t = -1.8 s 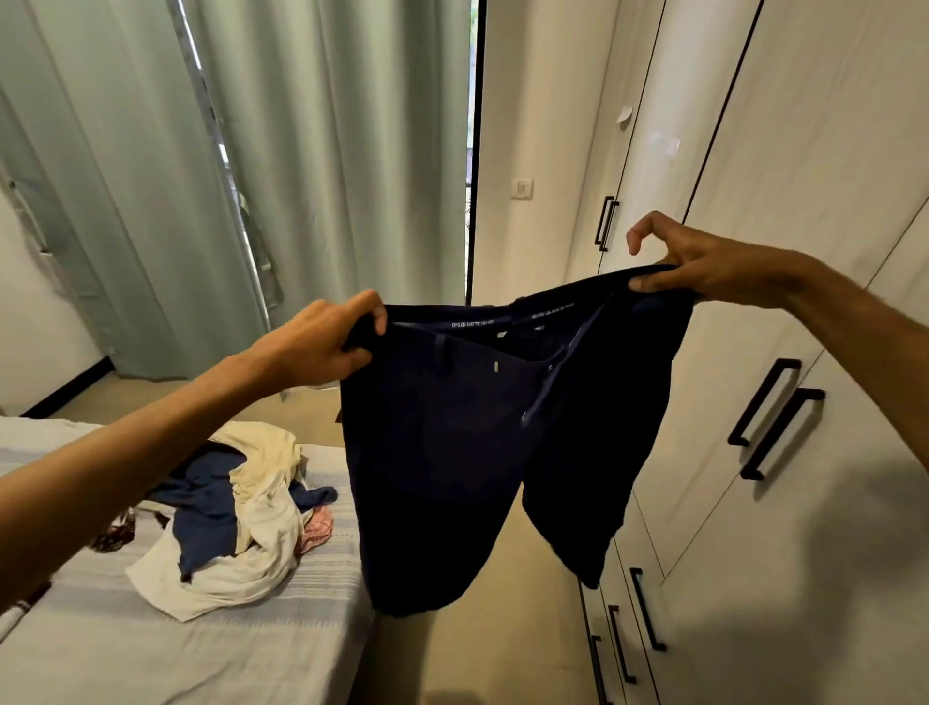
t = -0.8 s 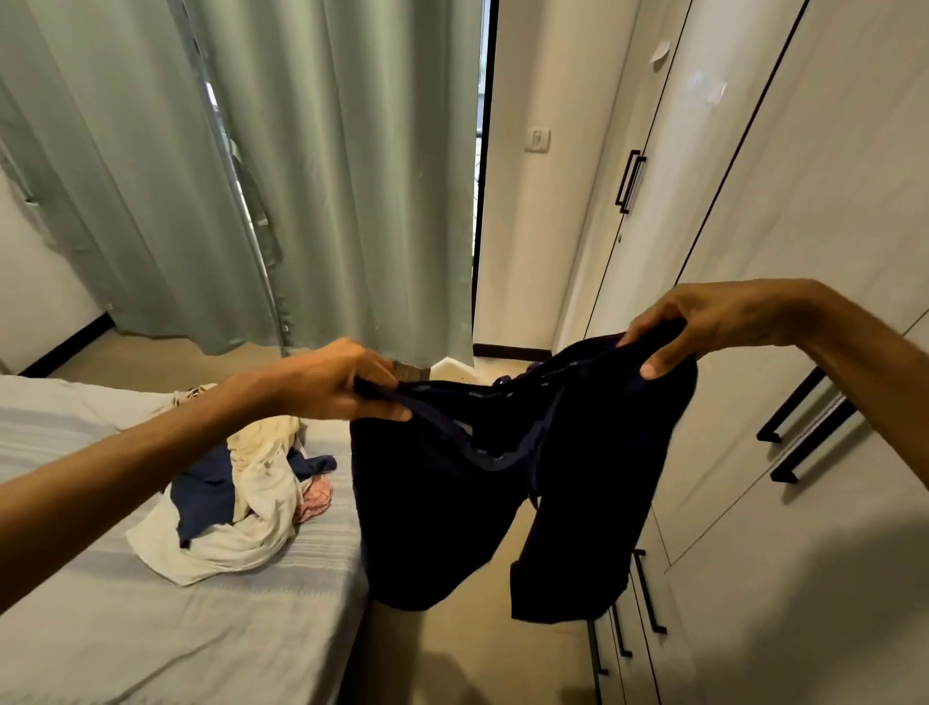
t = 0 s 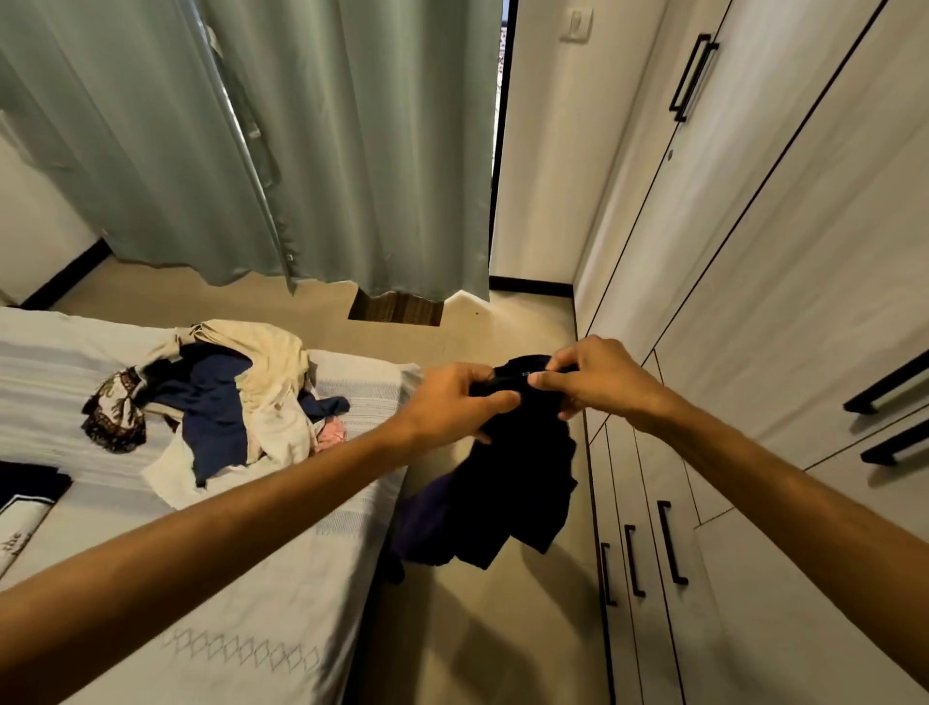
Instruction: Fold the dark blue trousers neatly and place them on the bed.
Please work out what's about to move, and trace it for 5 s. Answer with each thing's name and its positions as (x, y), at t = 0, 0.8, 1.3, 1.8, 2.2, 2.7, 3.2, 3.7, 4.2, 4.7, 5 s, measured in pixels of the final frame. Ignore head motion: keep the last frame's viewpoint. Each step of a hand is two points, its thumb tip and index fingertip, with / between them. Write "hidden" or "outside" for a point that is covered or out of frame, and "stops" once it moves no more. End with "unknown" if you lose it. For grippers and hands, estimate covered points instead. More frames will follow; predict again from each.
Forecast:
dark blue trousers: (508, 472) (510, 489) (554, 479) (581, 488) (584, 488) (547, 456) (568, 474) (552, 435) (567, 401) (613, 398) (590, 370)
left hand: (507, 396)/(509, 397) (486, 395)/(491, 366) (508, 395)/(519, 364) (567, 442)/(577, 387) (562, 381)/(565, 363) (534, 310)/(550, 316) (543, 345)/(520, 336) (500, 309)/(488, 296) (414, 403)/(467, 433) (459, 357)/(483, 385) (423, 357)/(438, 366)
right hand: (540, 380)/(542, 389) (556, 391)/(537, 372) (599, 371)/(582, 355) (646, 371)/(614, 360) (665, 370)/(651, 346) (608, 320)/(614, 348) (593, 323)/(610, 330) (594, 304)/(596, 287) (527, 216)/(585, 258) (639, 144)/(646, 170) (701, 131)/(699, 155)

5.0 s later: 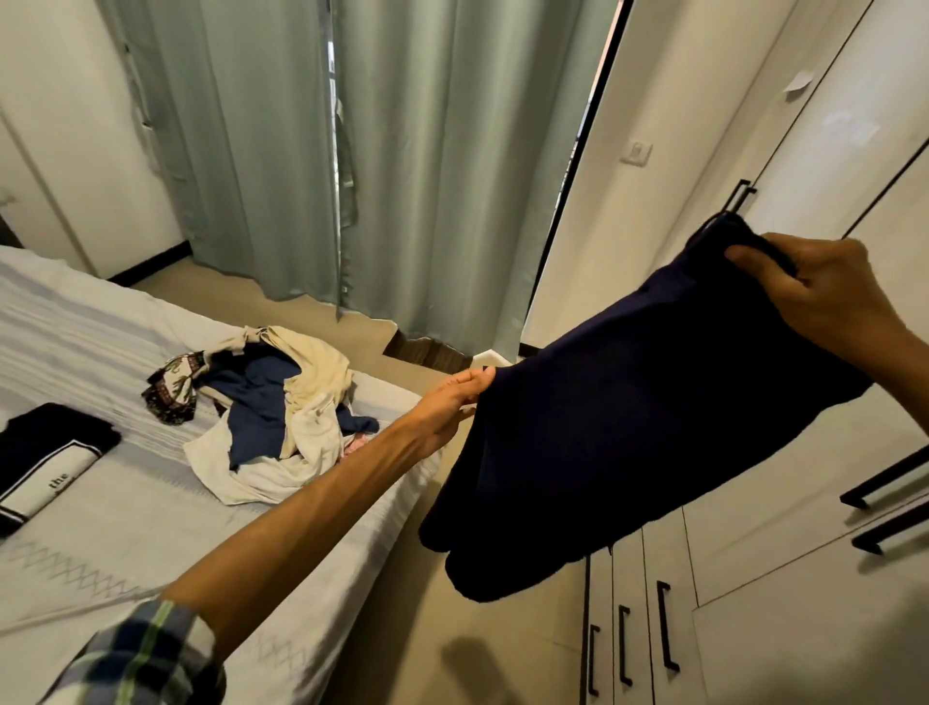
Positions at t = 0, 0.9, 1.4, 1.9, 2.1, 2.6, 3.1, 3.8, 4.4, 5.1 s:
dark blue trousers: (631, 407) (550, 358) (456, 291) outside outside outside outside outside outside (105, 691)
left hand: (493, 377)/(502, 387) (459, 331)/(465, 326) (352, 279)/(359, 278) outside outside outside outside outside outside (223, 674)/(219, 648)
right hand: (737, 250)/(734, 266) (591, 220)/(619, 248) (375, 131)/(418, 146) outside outside outside outside outside (219, 635)/(193, 618) (338, 500)/(317, 501)

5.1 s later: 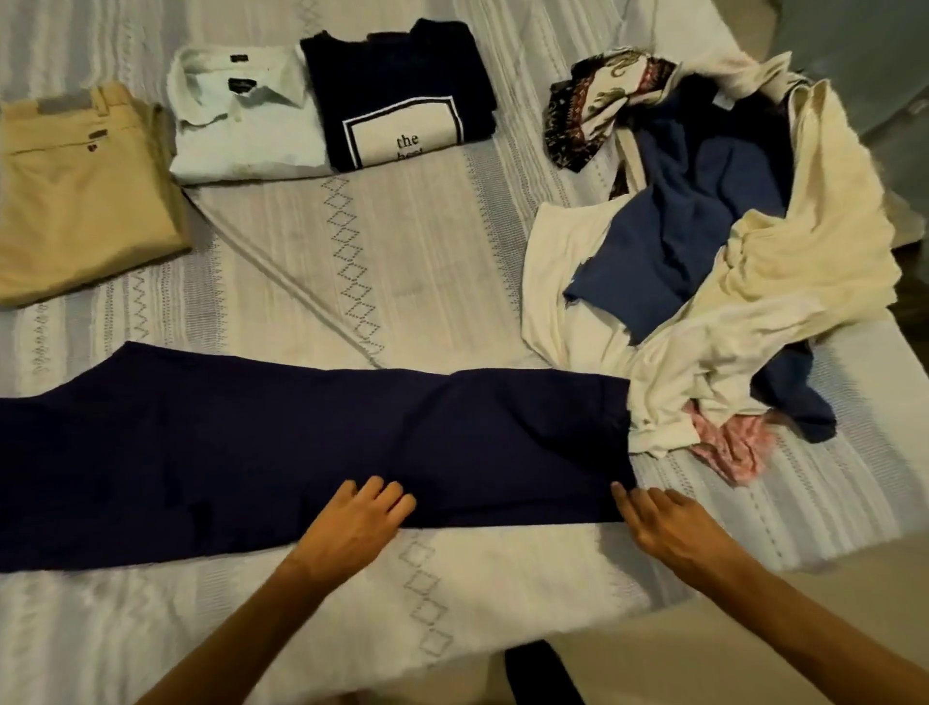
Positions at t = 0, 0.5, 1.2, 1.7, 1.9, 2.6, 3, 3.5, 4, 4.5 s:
dark blue trousers: (276, 451) (295, 448) (286, 446) (234, 452) (261, 459) (277, 437) (274, 432) (282, 433) (287, 444) (281, 451)
left hand: (374, 541)/(391, 510) (442, 546)/(469, 520) (477, 426)/(493, 429) (425, 457)/(444, 483) (523, 453)/(578, 464) (444, 392)/(445, 384) (476, 409)/(471, 378) (495, 384)/(466, 409) (481, 398)/(486, 403) (467, 418)/(459, 378)
right hand: (659, 504)/(628, 467) (617, 442)/(630, 451) (534, 487)/(530, 440) (439, 577)/(467, 476) (538, 486)/(546, 451) (598, 386)/(621, 374) (634, 389)/(639, 381) (634, 453)/(616, 475) (636, 438)/(627, 440) (602, 429)/(609, 432)

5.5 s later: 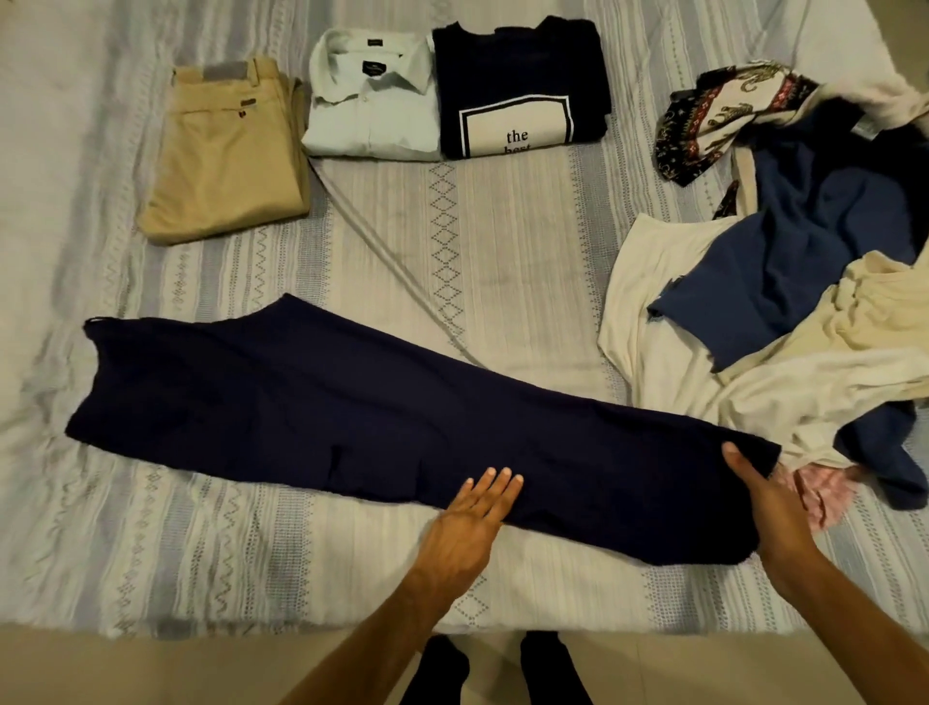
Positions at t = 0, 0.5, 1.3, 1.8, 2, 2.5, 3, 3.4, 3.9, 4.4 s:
dark blue trousers: (414, 424) (331, 407) (207, 388) (318, 405) (315, 411) (230, 396) (179, 379) (177, 387) (222, 386) (402, 412)
left hand: (473, 532)/(514, 480) (413, 457)/(424, 437) (100, 380)/(109, 372) (303, 495)/(273, 420) (291, 540)/(285, 443) (76, 400)/(81, 395) (85, 402)/(75, 383) (98, 367)/(137, 394) (175, 390)/(166, 380) (417, 418)/(412, 375)
right hand: (723, 443)/(724, 444) (536, 348)/(541, 352) (270, 352)/(282, 349) (377, 408)/(366, 402) (381, 410)/(373, 403) (268, 356)/(284, 377) (133, 355)/(139, 379) (142, 392)/(136, 397) (380, 341)/(390, 358) (801, 431)/(796, 462)

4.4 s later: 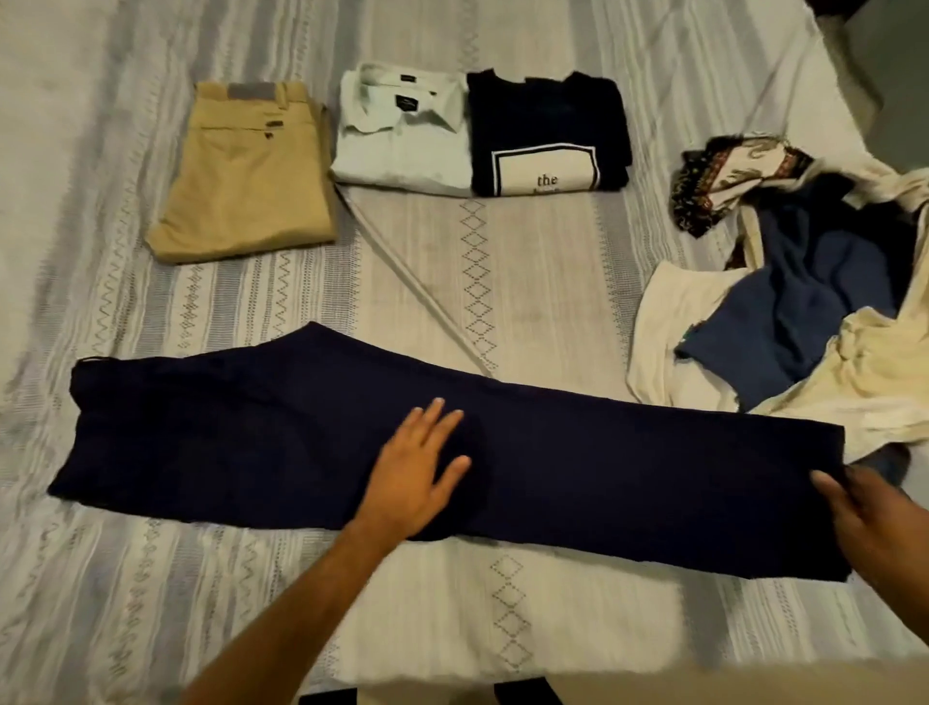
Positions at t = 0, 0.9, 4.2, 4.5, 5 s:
dark blue trousers: (443, 451) (294, 441) hidden (306, 436) (320, 441)
left hand: (463, 458)/(453, 413) (283, 386)/(320, 408) unknown
right hand: (834, 474)/(828, 502) (279, 436)/(322, 431) unknown

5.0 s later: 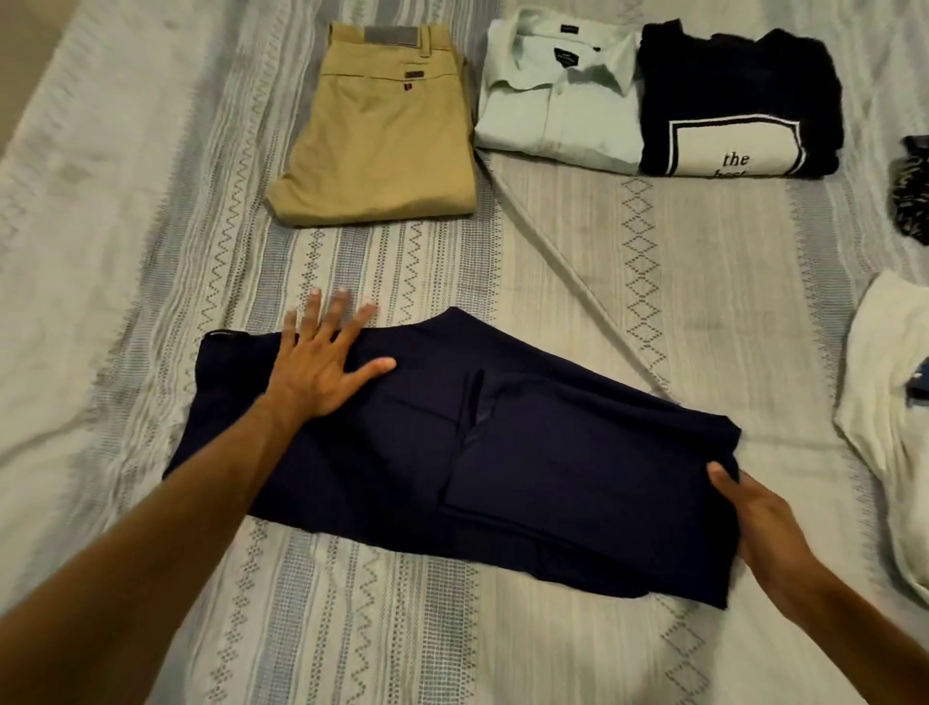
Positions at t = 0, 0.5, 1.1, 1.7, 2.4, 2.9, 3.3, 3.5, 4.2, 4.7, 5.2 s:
dark blue trousers: (457, 451) (496, 454) (356, 427) (365, 441) (575, 66) (523, 364) (531, 370) (517, 401) outside (371, 133) (371, 133)
left hand: (390, 365)/(370, 303) (326, 351)/(331, 340) (154, 345)/(242, 372) (217, 408)/(231, 417) (262, 399)/(280, 412) (401, 389)/(395, 404) (477, 405)/(432, 388) (460, 443)/(450, 413) outside (241, 212)/(221, 218) (313, 390)/(320, 389)
right hand: (709, 459)/(700, 457) (694, 382)/(691, 407) (155, 365)/(183, 387) (362, 411)/(383, 407) outside (584, 440)/(601, 437) (571, 412)/(592, 413) (559, 451)/(569, 434) outside unknown

